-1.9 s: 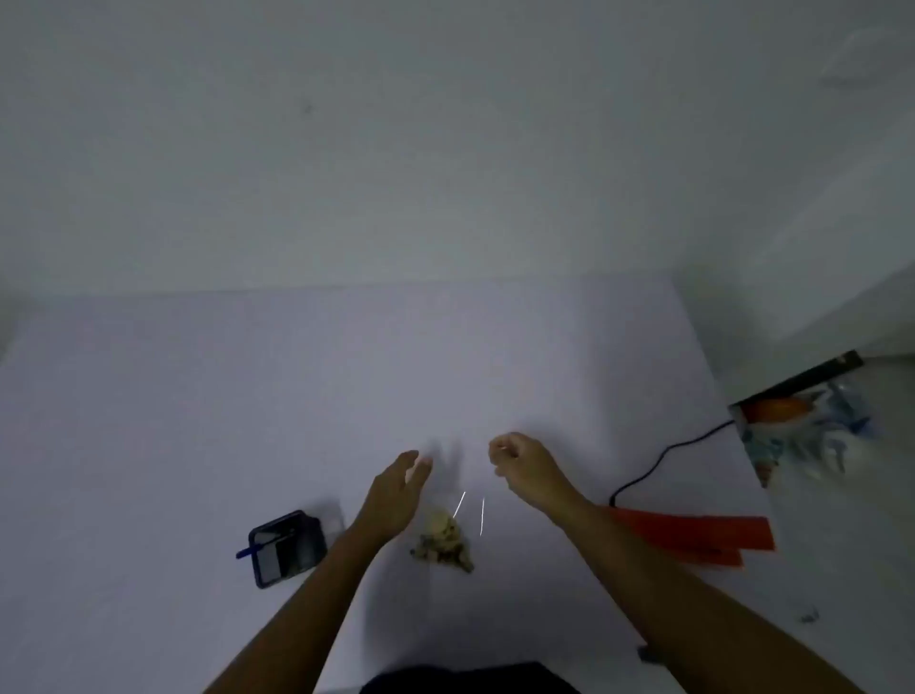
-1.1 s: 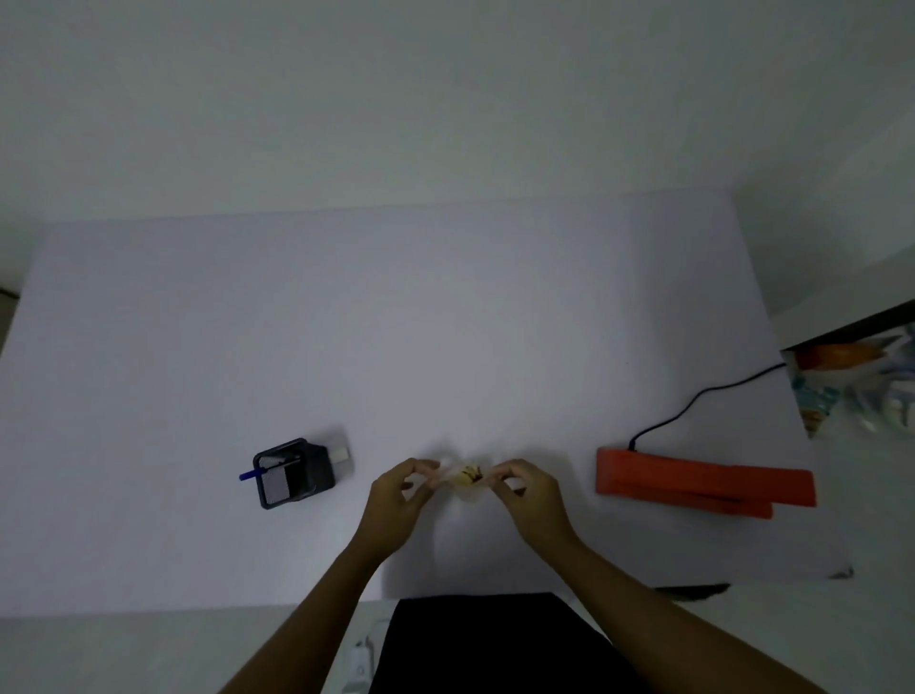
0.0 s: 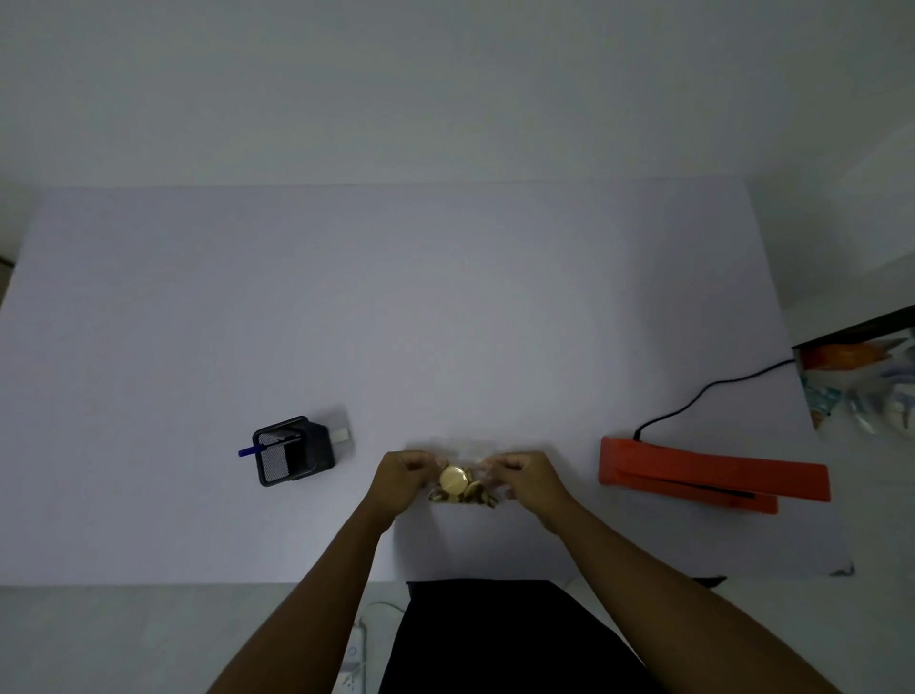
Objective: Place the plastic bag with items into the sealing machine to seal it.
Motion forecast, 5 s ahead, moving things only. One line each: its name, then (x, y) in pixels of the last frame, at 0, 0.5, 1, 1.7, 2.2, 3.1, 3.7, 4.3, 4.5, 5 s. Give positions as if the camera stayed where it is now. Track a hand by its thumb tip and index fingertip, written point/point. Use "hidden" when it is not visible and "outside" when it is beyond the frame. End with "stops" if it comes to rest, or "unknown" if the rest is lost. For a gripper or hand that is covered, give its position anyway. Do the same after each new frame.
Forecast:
clear plastic bag of dried slices: (463, 481) (460, 478) (459, 478) (407, 481) (454, 491) (682, 583) (729, 553) (732, 541) stops
left hand: (443, 464)/(448, 467) (460, 460)/(462, 453) (453, 458)/(460, 463) (402, 431)/(423, 429) (450, 431)/(472, 429) (644, 537)/(659, 545) (688, 506)/(695, 523) (709, 517)/(698, 517) (709, 526)/(695, 521) (702, 525)/(693, 517)
right hand: (489, 466)/(482, 467) (482, 458)/(479, 465) (480, 458)/(474, 462) (457, 448)/(441, 448) (520, 447)/(498, 442) (699, 549)/(682, 551) (739, 517)/(717, 527) (732, 499)/(711, 513) (733, 498)/(714, 504) (838, 490)/(814, 517)

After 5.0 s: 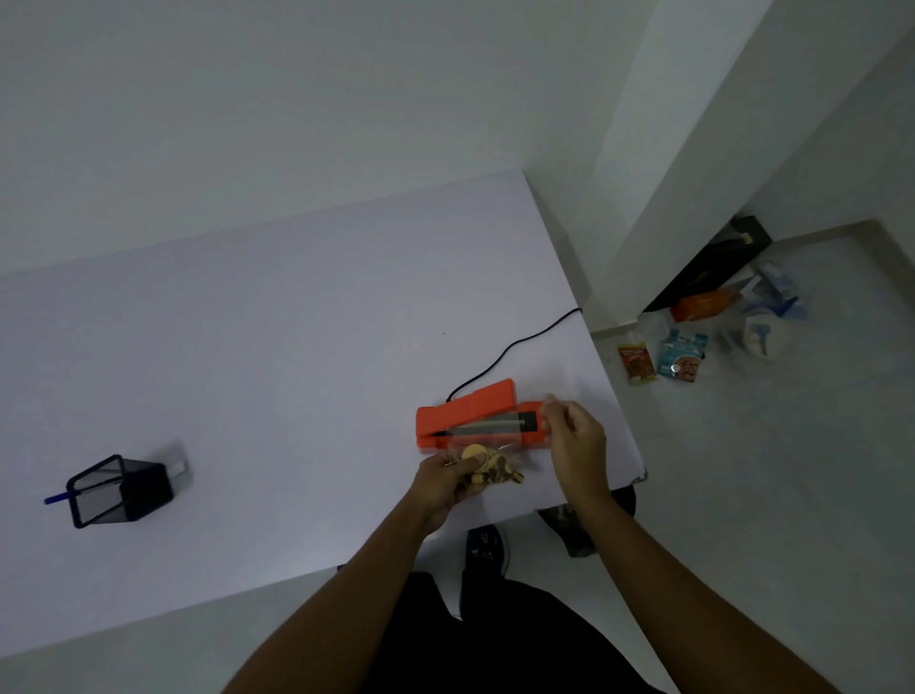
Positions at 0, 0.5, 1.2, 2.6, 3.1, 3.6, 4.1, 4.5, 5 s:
right hand: (549, 399)/(541, 427) (508, 388)/(518, 388) (547, 404)/(554, 410) (544, 414)/(553, 430) (543, 414)/(553, 430) (543, 416)/(551, 430) (542, 408)/(557, 425) (463, 391)/(489, 402) (446, 390)/(438, 387)

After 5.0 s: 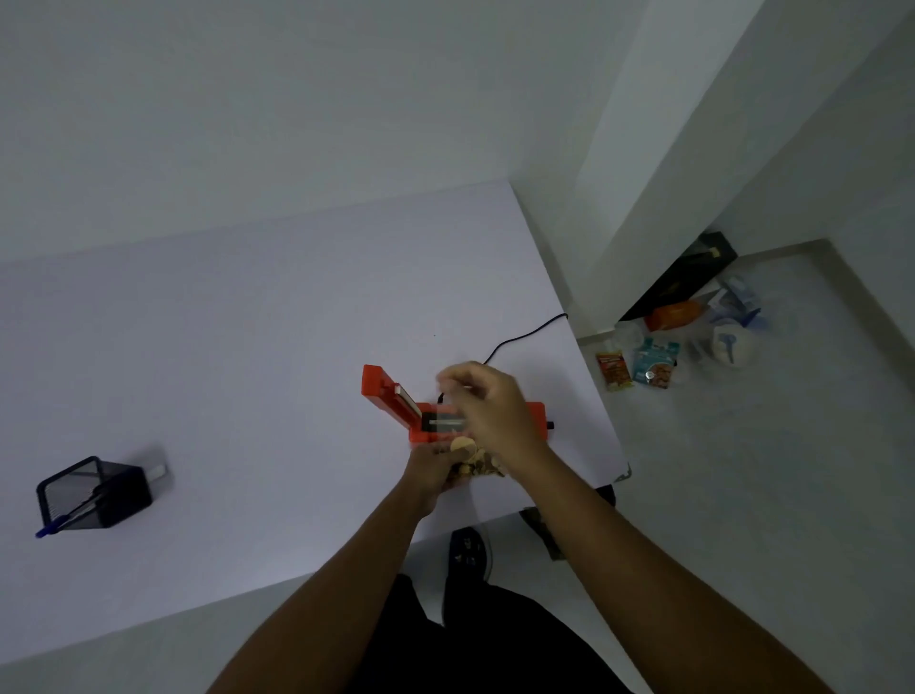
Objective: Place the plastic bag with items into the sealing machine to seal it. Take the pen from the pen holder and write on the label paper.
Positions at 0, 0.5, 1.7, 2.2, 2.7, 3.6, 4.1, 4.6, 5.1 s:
clear plastic bag of dried slices: (470, 455) (475, 450) (329, 491) (248, 471) (264, 470) stops
black mesh pen holder: (94, 495) (94, 495) (94, 495) (94, 495) (94, 495) (94, 495) (60, 475) (30, 473) (28, 472)
blue marker pen: (64, 521) (64, 521) (64, 521) (64, 521) (64, 521) (64, 521) (64, 521) (32, 508) outside
left hand: (473, 452)/(469, 448) (454, 436)/(462, 436) (287, 473)/(316, 481) (201, 458)/(219, 472) (222, 477)/(229, 474) (19, 488)/(6, 488) (13, 477)/(8, 502) outside outside
right hand: (447, 384)/(439, 381) (542, 453)/(541, 434) (364, 467)/(349, 473) (264, 447)/(257, 457) (283, 446)/(283, 464) (125, 488)/(134, 477) (57, 483)/(68, 480) (0, 496)/(5, 488) outside

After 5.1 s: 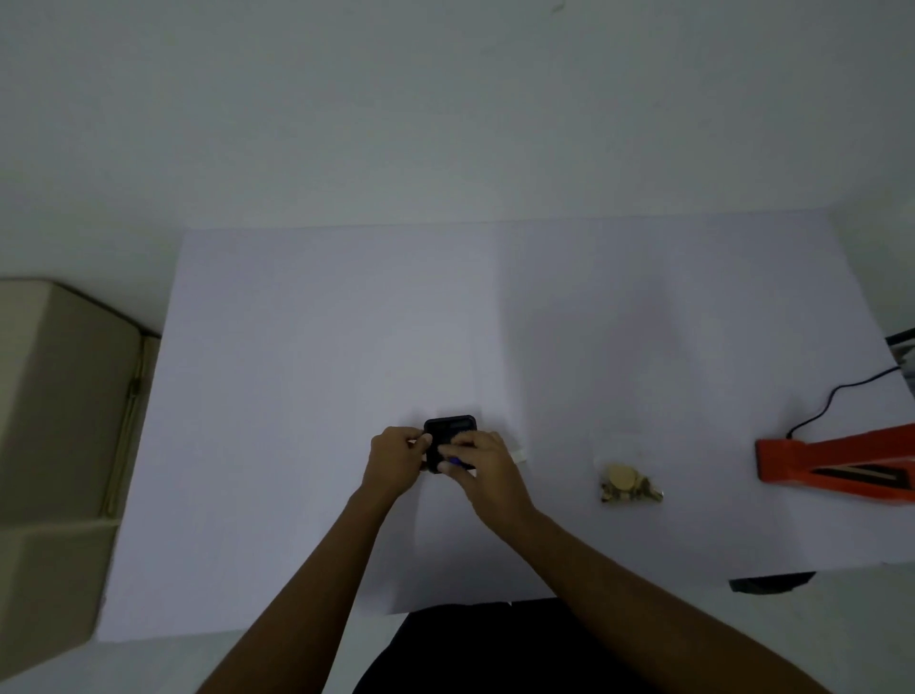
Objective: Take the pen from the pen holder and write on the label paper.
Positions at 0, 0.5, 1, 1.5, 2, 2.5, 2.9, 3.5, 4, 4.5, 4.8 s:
blue marker pen: (457, 462) (556, 462) (572, 458) (551, 451) (607, 429) (562, 426) (591, 429) (573, 462) (583, 473) (588, 473) (589, 457)
left hand: (426, 435)/(428, 441) (442, 434)/(432, 423) (532, 476)/(524, 501) (525, 458)/(521, 503) (497, 455)/(488, 495) (518, 459)/(517, 469) (459, 490)/(455, 499) (435, 492)/(432, 502) (485, 505)/(476, 487) (502, 469)/(500, 462) (500, 466)/(498, 460)
right hand: (445, 462)/(443, 447) (552, 429)/(534, 419) (544, 440)/(525, 462) (536, 438)/(538, 458) (597, 418)/(598, 428) (555, 421)/(550, 430) (586, 408)/(576, 430) (566, 433)/(556, 468) (585, 441)/(565, 479) (592, 443)/(567, 471) (592, 430)/(567, 458)

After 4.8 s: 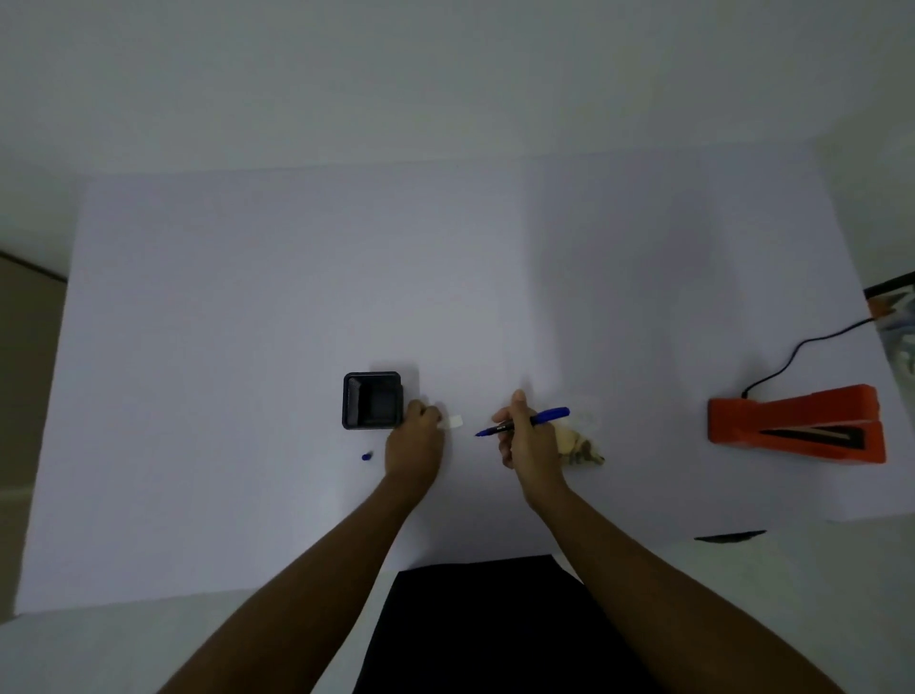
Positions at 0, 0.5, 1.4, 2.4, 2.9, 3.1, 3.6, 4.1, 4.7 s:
blue marker pen: (522, 422) (463, 420) (464, 434) (470, 434) (477, 434) stops
left hand: (435, 431)/(434, 424) (434, 446)/(435, 447) (434, 458)/(433, 439) (439, 445)/(438, 435) stops
right hand: (521, 394)/(494, 425) (436, 406)/(441, 429) (443, 423)/(447, 445) (451, 423)/(453, 444) (459, 420)/(463, 446) (455, 423)/(459, 448) (452, 425)/(452, 448) (453, 429)/(453, 449) (460, 427)/(461, 448)

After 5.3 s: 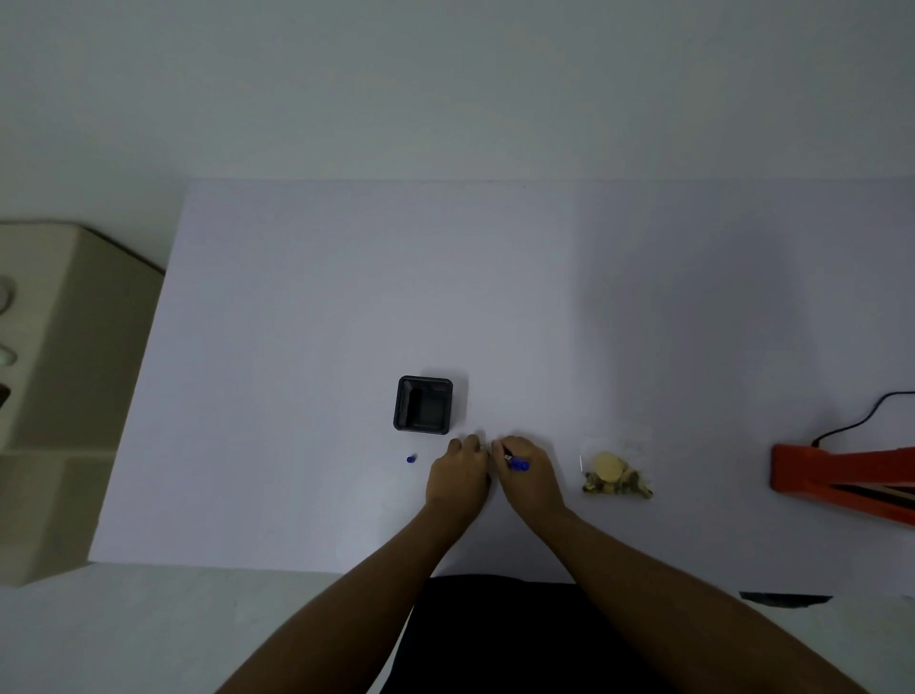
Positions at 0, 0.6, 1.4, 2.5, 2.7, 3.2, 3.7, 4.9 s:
blue marker pen: (512, 459) (515, 460) (519, 461) (515, 458) (498, 462) (490, 429) (495, 389) (403, 388)
small blue pen cap: (412, 458) (412, 458) (412, 458) (412, 458) (412, 456) (424, 420) (427, 384) hidden
left hand: (481, 464)/(481, 451) (479, 458)/(478, 456) (477, 455)/(477, 455) (422, 463)/(407, 452) (414, 453)/(415, 459) (410, 413)/(430, 414) (414, 373)/(434, 385) (404, 361)/(392, 377)
right hand: (498, 445)/(496, 464) (501, 450)/(499, 466) (506, 449)/(506, 468) (489, 434)/(481, 445) (477, 439)/(465, 448) (480, 394)/(449, 418) (487, 352)/(453, 379) (447, 405)/(448, 416)

